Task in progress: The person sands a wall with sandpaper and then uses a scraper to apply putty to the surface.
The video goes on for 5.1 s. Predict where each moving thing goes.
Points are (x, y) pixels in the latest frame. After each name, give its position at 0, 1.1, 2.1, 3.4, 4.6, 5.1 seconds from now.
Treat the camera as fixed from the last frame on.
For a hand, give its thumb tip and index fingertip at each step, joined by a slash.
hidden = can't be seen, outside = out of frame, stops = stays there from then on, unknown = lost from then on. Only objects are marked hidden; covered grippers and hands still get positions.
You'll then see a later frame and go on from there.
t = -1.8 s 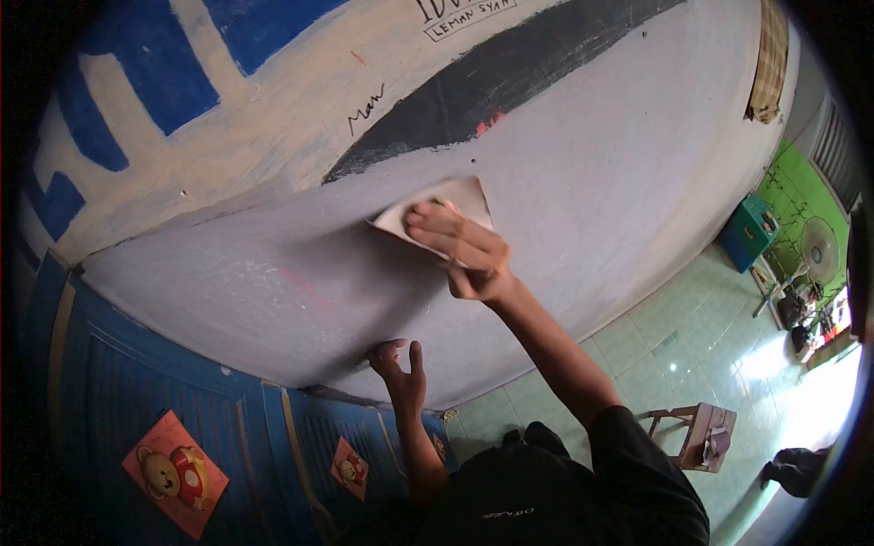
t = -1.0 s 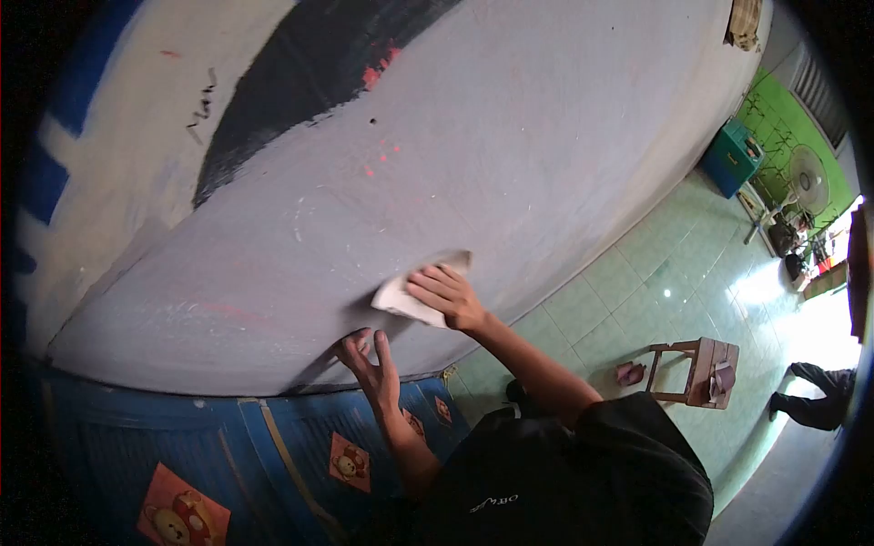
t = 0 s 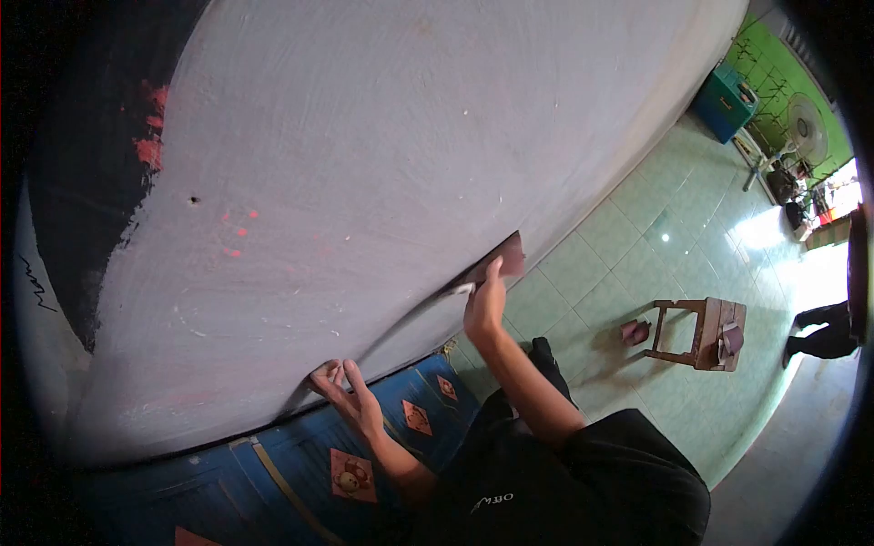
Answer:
folded brown sandpaper sheet: (494, 262) (492, 260) (510, 257) (545, 217) (493, 287) (490, 291)
left hand: (345, 362)/(336, 360) (346, 363)/(336, 362) (346, 364)/(334, 359) (346, 362)/(337, 362) (376, 354)/(372, 348) (411, 327)/(406, 322)
right hand: (505, 253)/(487, 250) (500, 248)/(485, 241) (516, 238)/(506, 228) (548, 209)/(531, 204) (497, 273)/(487, 268) (492, 277)/(480, 271)

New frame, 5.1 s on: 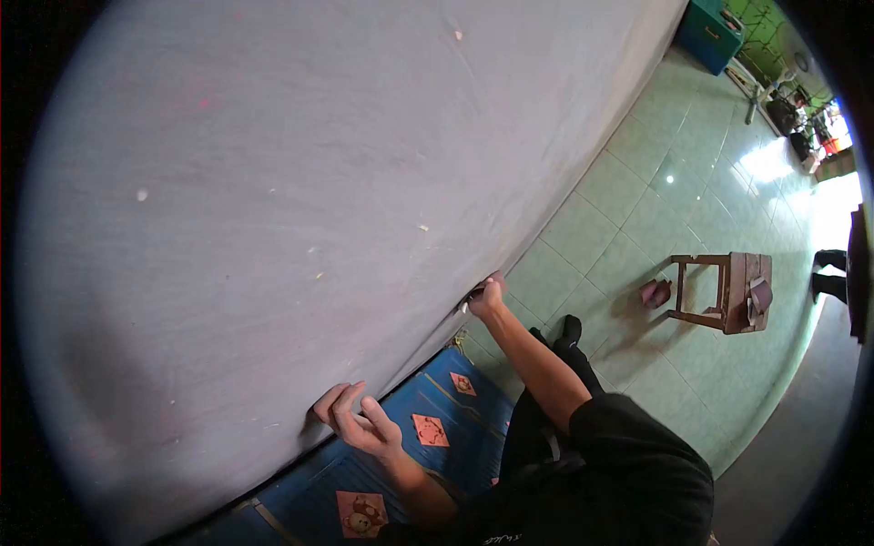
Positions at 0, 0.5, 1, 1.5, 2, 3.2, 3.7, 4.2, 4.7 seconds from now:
folded brown sandpaper sheet: (482, 289) (497, 273) (505, 253) (488, 278) (463, 301) (453, 321) (455, 313) (464, 301) (472, 362)
left hand: (363, 395)/(360, 385) (374, 410)/(368, 401) (386, 404)/(371, 394) (375, 413)/(361, 406) (458, 422)/(450, 416) (346, 436)/(342, 415) (348, 435)/(345, 414) (355, 427)/(349, 410) (441, 377)/(436, 378)
right hand: (482, 274)/(467, 268) (494, 261)/(483, 253) (514, 232)/(502, 222) (496, 263)/(482, 262) (468, 283)/(451, 286) (459, 306)/(447, 307) (463, 300)/(448, 300) (471, 291)/(456, 292) (472, 346)/(477, 351)

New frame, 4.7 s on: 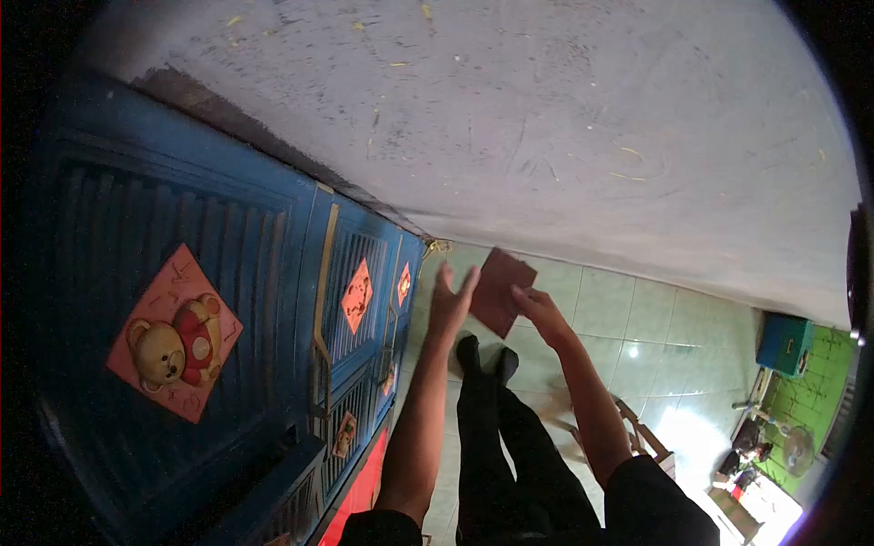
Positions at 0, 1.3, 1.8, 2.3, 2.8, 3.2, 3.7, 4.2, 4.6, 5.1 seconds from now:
folded brown sandpaper sheet: (501, 291) (474, 223) (492, 225) (500, 231) (503, 237) (504, 228) (510, 231) (505, 234) (503, 239) (514, 243)
left hand: (471, 266)/(447, 258) (488, 218)/(493, 215) (498, 222)/(500, 214) (503, 221)/(504, 213) (498, 208)/(504, 207) (511, 218)/(508, 204) (511, 223)/(517, 217) (504, 215)/(507, 207) (507, 217)/(507, 210) (513, 228)/(508, 216)
right hand: (528, 278)/(515, 287) (666, 236)/(663, 223) (663, 242)/(662, 225) (653, 236)/(658, 223) (655, 238)/(660, 225) (657, 240)/(664, 227) (656, 241)/(664, 228) (654, 238)/(662, 226) (665, 244)/(712, 248) (740, 274)/(701, 252)

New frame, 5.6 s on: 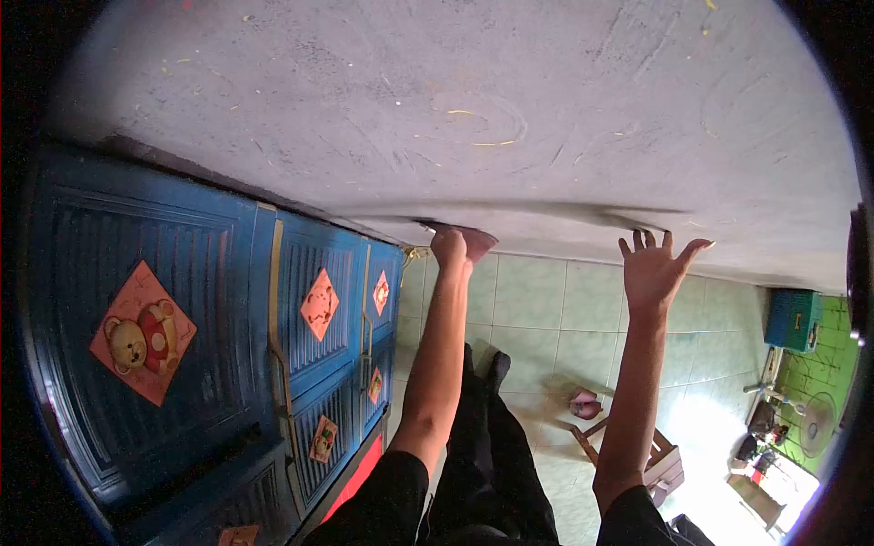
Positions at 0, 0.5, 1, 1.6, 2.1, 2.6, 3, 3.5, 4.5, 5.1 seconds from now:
folded brown sandpaper sheet: (464, 239) (441, 242) (425, 239) (411, 238) (402, 238) (400, 242) (396, 238) (377, 225) (352, 221) (370, 220)
left hand: (459, 223)/(455, 212) (442, 215)/(449, 210) (418, 225)/(419, 217) (403, 215)/(407, 212) (402, 217)/(412, 216) (391, 223)/(395, 219) (389, 223)/(390, 213) (369, 199)/(375, 193) (359, 209)/(358, 192) (375, 214)/(380, 209)

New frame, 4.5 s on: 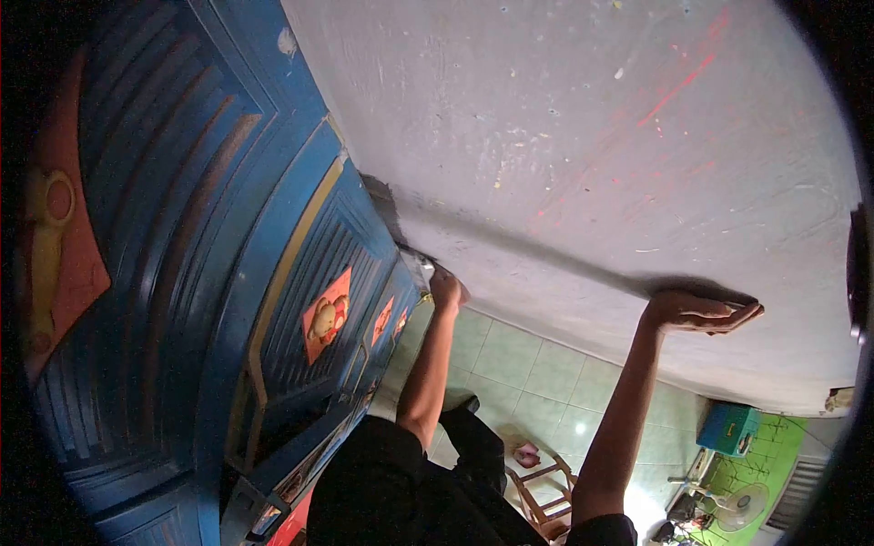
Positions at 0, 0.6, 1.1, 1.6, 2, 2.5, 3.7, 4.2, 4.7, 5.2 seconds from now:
folded brown sandpaper sheet: (440, 277) (447, 279) (440, 277) (434, 258) (426, 256) (427, 261) (415, 209) (407, 212) (409, 221) (413, 220)
left hand: (448, 272)/(449, 260) (453, 277)/(456, 274) (446, 270)/(448, 263) (442, 259)/(443, 250) (435, 249)/(435, 239) (436, 254)/(436, 242) (440, 223)/(413, 196) (432, 228)/(422, 204) stops

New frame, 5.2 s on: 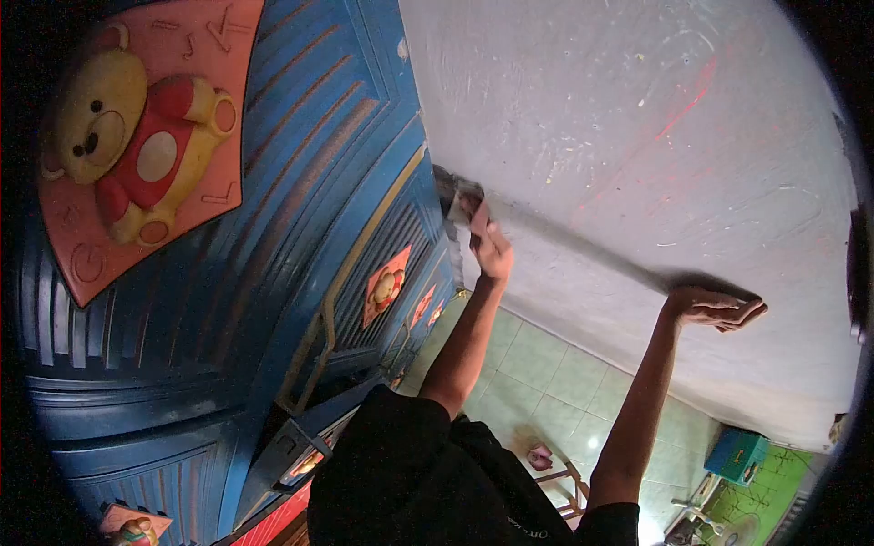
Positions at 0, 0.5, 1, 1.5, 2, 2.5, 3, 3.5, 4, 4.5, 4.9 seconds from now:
folded brown sandpaper sheet: (470, 209) (462, 197) (477, 226) (473, 237) (478, 234) (486, 235) (497, 240) (496, 251) (482, 251) (482, 250) (487, 245)
left hand: (489, 222)/(479, 202) (484, 213)/(474, 196) (493, 234)/(488, 216) (490, 238)/(481, 219) (495, 238)/(488, 220) (506, 237)/(497, 217) (518, 244)/(512, 222) (514, 255)/(507, 236) (503, 254)/(492, 239) (485, 241)/(494, 238) (488, 233)/(498, 230)

